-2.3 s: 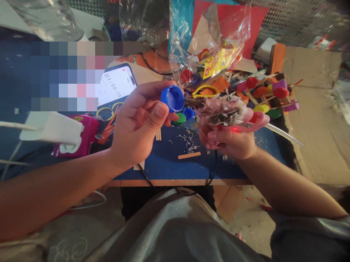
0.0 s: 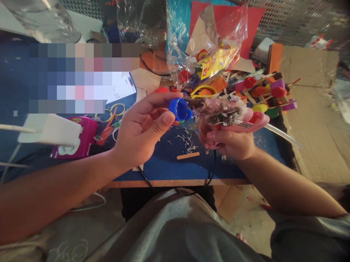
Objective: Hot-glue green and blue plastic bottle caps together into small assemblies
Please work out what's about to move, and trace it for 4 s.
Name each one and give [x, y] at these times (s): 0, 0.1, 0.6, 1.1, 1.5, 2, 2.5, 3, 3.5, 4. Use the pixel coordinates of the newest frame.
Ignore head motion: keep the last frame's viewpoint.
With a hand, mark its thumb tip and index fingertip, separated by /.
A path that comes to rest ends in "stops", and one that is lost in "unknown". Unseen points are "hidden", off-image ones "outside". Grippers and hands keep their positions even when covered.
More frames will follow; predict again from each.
blue bottle cap: [178, 109] [179, 110] [176, 106] [171, 99] [165, 91] [167, 95] [175, 103] [184, 114] [184, 115] [182, 112]
blue bottle cap: [189, 114] [189, 114] [189, 114] [189, 114] [189, 114] [189, 114] [199, 111] [209, 114] [221, 112] hidden
pink hot glue gun: [231, 119] [231, 119] [230, 118] [230, 110] [229, 103] [200, 102] [217, 101] [221, 108] [227, 106] [237, 102]
left hand: [172, 120]/[181, 98] [173, 119]/[182, 98] [167, 116]/[175, 93] [165, 109]/[167, 86] [168, 103]/[160, 82] [165, 111]/[160, 85] [174, 122]/[170, 92] [181, 128]/[183, 104] [183, 128]/[186, 105] [178, 129]/[180, 101]

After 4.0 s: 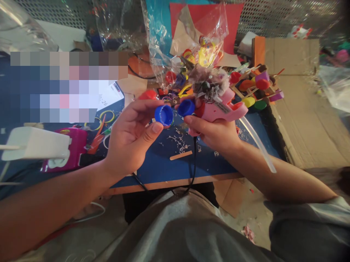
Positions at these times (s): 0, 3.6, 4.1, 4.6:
blue bottle cap: [164, 116] [173, 125] [171, 123] [170, 122]
blue bottle cap: [186, 108] hidden hidden [172, 122]
left hand: [162, 132]/[161, 105] [186, 142]/[172, 119] [183, 137]/[169, 116] [171, 118]/[171, 119]

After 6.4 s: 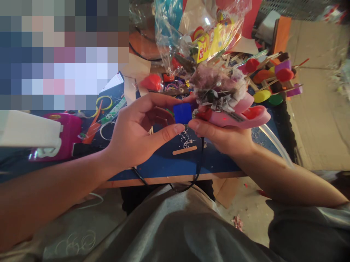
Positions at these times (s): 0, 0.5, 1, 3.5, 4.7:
blue bottle cap: [179, 114] [179, 113] [179, 112] [182, 114] [161, 92]
blue bottle cap: [187, 113] [187, 112] [188, 111] [188, 110] [163, 88]
pink hot glue gun: hidden [225, 102] [227, 98] [226, 102] [234, 92]
left hand: [189, 138]/[183, 106] [189, 137]/[182, 105] [194, 130]/[186, 104] [184, 130]/[187, 103] [177, 99]/[165, 85]

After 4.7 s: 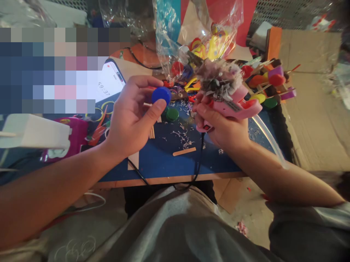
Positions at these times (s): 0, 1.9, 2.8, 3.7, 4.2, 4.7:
blue bottle cap: [161, 98] [183, 107] [182, 114] [177, 115] stops
blue bottle cap: [163, 94] [189, 104] [188, 113] [184, 113] stops
pink hot glue gun: [227, 97] [214, 97] [212, 103] stops
left hand: [175, 104]/[165, 91] [174, 128]/[176, 100] [188, 127]/[185, 103] [184, 125]/[178, 107] [185, 128]/[184, 111] [184, 126]/[190, 107]
right hand: [193, 106]/[196, 108] [181, 113]/[190, 104] [176, 129]/[185, 108] [178, 125]/[184, 114] [184, 120]/[185, 114] unknown

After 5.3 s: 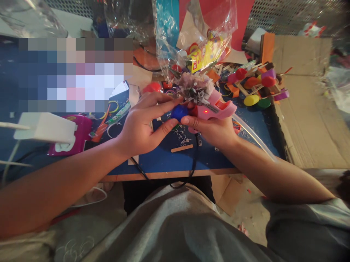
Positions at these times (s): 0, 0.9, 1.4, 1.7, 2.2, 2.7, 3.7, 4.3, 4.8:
blue bottle cap: [178, 114] [177, 114] [171, 109] [165, 105] [160, 99] [163, 108] [143, 91] [154, 98] [160, 103]
blue bottle cap: [183, 111] [182, 112] [172, 106] [167, 101] [163, 96] [164, 105] [144, 87] [156, 96] [161, 106]
pink hot glue gun: [208, 103] [212, 99] [215, 94] [214, 87] [219, 77] [271, 103] [253, 124] [258, 119] [258, 119]
left hand: [177, 124]/[187, 102] [175, 119]/[188, 107] [172, 114]/[169, 97] [170, 114]/[165, 93] [166, 107]/[167, 90] [168, 113]/[170, 101] [151, 95]/[142, 81] [155, 108]/[156, 90] [156, 114]/[159, 86]
right hand: [173, 119]/[186, 111] [182, 114]/[186, 108] [183, 105]/[192, 102] [185, 115]/[192, 95] [193, 76]/[198, 84] [264, 107]/[258, 106] [262, 119]/[261, 129] [198, 132]/[202, 132] [173, 127]/[166, 119]

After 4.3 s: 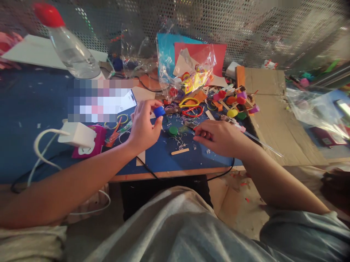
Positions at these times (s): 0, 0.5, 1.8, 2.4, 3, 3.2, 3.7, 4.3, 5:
blue bottle cap: [159, 112] [164, 116] [173, 117] stops
blue bottle cap: [160, 111] [164, 118] [173, 119] stops
green bottle cap: [173, 130] [173, 130] [179, 116] hidden hidden hidden hidden hidden [184, 117]
bunch of wooden craft sticks: [153, 131] [153, 131] [153, 131] [150, 126] [144, 117] [144, 109] [133, 86] [172, 115] [170, 122]
short wooden craft stick: [161, 124] [161, 124] [161, 124] [161, 124] hidden hidden hidden [188, 114] [186, 121]
left hand: [159, 120]/[160, 106] [160, 124]/[163, 104] [159, 142]/[157, 118] [154, 136]/[155, 117] [146, 120]/[153, 111] [148, 113]/[148, 101] [146, 84]/[143, 89] [190, 120]/[172, 122] [186, 125]/[174, 128]
right hand: [193, 138]/[196, 137] [173, 135]/[167, 128] [172, 120]/[173, 115] [165, 124]/[163, 117] [158, 124]/[157, 126] [158, 125]/[158, 128] [164, 119]/[161, 121] [182, 117]/[187, 112] [200, 109]/[192, 115]

